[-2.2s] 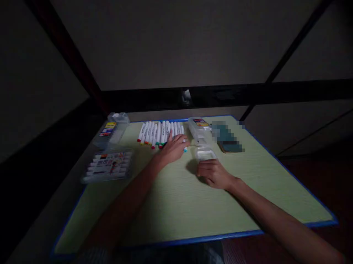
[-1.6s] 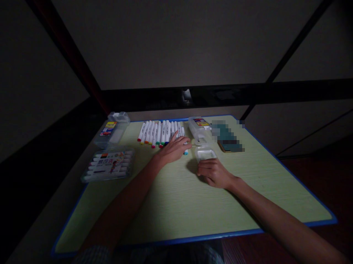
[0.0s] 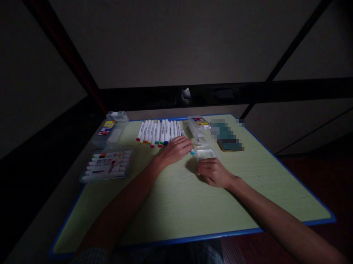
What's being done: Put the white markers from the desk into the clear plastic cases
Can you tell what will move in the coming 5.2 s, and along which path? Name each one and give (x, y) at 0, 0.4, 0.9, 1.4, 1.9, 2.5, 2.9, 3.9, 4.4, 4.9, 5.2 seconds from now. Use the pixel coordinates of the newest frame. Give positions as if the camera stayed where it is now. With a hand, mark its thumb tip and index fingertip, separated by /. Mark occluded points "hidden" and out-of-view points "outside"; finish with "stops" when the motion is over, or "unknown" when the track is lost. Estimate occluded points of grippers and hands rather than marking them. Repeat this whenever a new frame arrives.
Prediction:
white marker with cyan cap: (188, 144) (189, 144) (188, 142) (192, 145) (193, 148) (196, 152) (196, 153) (198, 155) (199, 155) (198, 157) (195, 157)
left hand: (191, 149)/(192, 150) (191, 147)/(194, 147) (188, 145)/(193, 140) (190, 149)/(195, 144) (197, 154)/(198, 149) (195, 152)/(197, 149) (194, 152)/(197, 150) (193, 151)/(194, 150) (189, 148)/(194, 145) (188, 147)/(193, 144) (189, 146)/(192, 139)
right hand: (200, 170)/(200, 178) (201, 171)/(200, 178) (202, 169)/(199, 177) (198, 160)/(197, 149) (200, 160)/(193, 153) (198, 164)/(200, 160) (197, 164)/(197, 158) (197, 166)/(200, 162) (200, 166)/(201, 162) (199, 171)/(198, 166) (197, 175)/(195, 170)

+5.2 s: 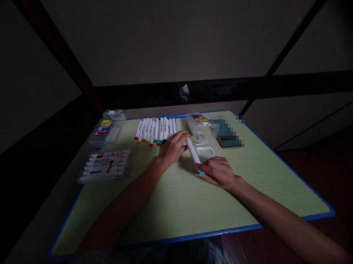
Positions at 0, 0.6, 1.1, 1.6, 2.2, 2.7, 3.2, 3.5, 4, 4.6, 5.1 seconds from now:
white marker with cyan cap: (194, 155) (196, 160) (209, 149) (211, 148) (213, 153) (203, 157) (210, 164) (218, 168) (221, 149) (214, 141) (206, 138)
left hand: (188, 144)/(191, 136) (190, 144)/(192, 137) (189, 142)/(190, 137) (189, 143)/(190, 137) (193, 148)/(195, 141) (192, 146)/(196, 143) (195, 152)/(194, 150) (201, 156)/(203, 151) (192, 147)/(199, 145) (190, 146)/(196, 143) (190, 146)/(196, 144)
right hand: (196, 173)/(194, 168) (197, 180)/(198, 181) (224, 154)/(225, 156) (227, 150)/(226, 153) (218, 164)/(219, 155) (202, 171)/(203, 165) (207, 173)/(207, 169) (214, 177)/(215, 173) (222, 156)/(224, 151) (215, 149)/(214, 143) (209, 147)/(203, 140)

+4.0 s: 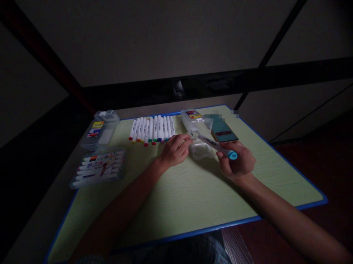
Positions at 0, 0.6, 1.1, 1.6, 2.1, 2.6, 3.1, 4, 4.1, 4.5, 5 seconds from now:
white marker with cyan cap: (214, 145) (208, 138) (200, 135) (201, 133) (201, 133) (197, 133) (193, 131) (193, 129) stops
left hand: (187, 145)/(193, 143) (185, 143)/(191, 140) (185, 143)/(191, 141) (185, 143)/(191, 141) (185, 143)/(190, 142) (186, 144)/(192, 142) (187, 146)/(193, 142) (185, 144)/(191, 141) (185, 144)/(190, 139) (184, 143)/(190, 134) (184, 143)/(189, 130)
right hand: (216, 153)/(218, 147) (209, 145)/(207, 139) (204, 144)/(198, 137) (205, 140)/(200, 135) (207, 138)/(206, 132) (202, 141)/(199, 137) (201, 141)/(196, 134) (200, 140)/(196, 132) stops

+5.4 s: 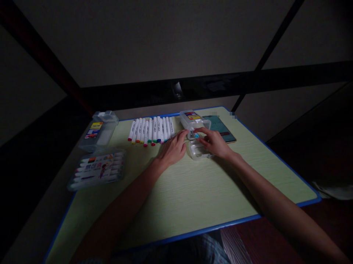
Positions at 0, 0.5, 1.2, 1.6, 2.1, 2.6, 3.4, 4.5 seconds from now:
left hand: (184, 144)/(188, 132) (183, 144)/(187, 132) (176, 139)/(181, 131) (155, 125)/(158, 119) (154, 138)/(160, 134) (153, 132)/(160, 130) stops
right hand: (199, 140)/(193, 133) (199, 139)/(194, 131) (199, 144)/(198, 144) (190, 162)/(198, 164) (185, 172)/(192, 174) stops

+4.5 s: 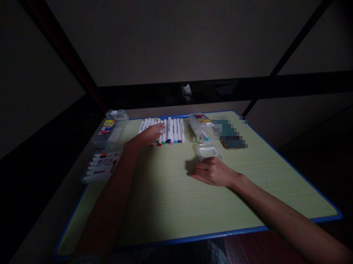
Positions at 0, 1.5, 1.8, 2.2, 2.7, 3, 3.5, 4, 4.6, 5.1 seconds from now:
white marker with pinkish-red cap: (161, 135) (161, 135) (160, 130) (158, 132) (158, 131) (160, 129) (162, 125) (162, 123) (171, 121) (182, 125)
left hand: (161, 133)/(166, 129) (154, 142)/(162, 140) (155, 142)/(162, 142) (157, 143)/(163, 143) (163, 141)/(165, 140) (166, 136)/(169, 134) (169, 129)/(171, 127) (171, 127)/(174, 125) (177, 125)/(181, 125) (187, 129)/(190, 129)

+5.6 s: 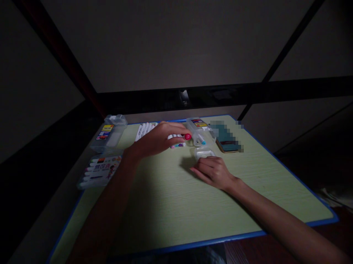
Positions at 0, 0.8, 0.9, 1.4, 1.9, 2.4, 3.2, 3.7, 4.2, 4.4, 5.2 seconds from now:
white marker with pinkish-red cap: (180, 139) (202, 160) (202, 160) (202, 159) (200, 158) (206, 162) (206, 160) (213, 161) (258, 146) (247, 143) (223, 141)
left hand: (190, 141)/(192, 142) (210, 165)/(216, 170) (210, 165)/(218, 167) (209, 167)/(205, 162) (206, 162)/(201, 156) (209, 167)/(205, 163) (199, 169)/(201, 171) (201, 164)/(205, 164) (202, 163)/(206, 162) (201, 165)/(206, 164) (200, 168)/(203, 167)
right hand: (193, 168)/(199, 173) (196, 167)/(196, 165) (197, 168)/(198, 168) (196, 166)/(204, 169) (207, 161)/(207, 153) (207, 166)/(208, 157) (210, 161)/(212, 155) (215, 166)/(219, 156) (274, 152)/(284, 143) (258, 149)/(271, 140) (228, 148)/(230, 144)

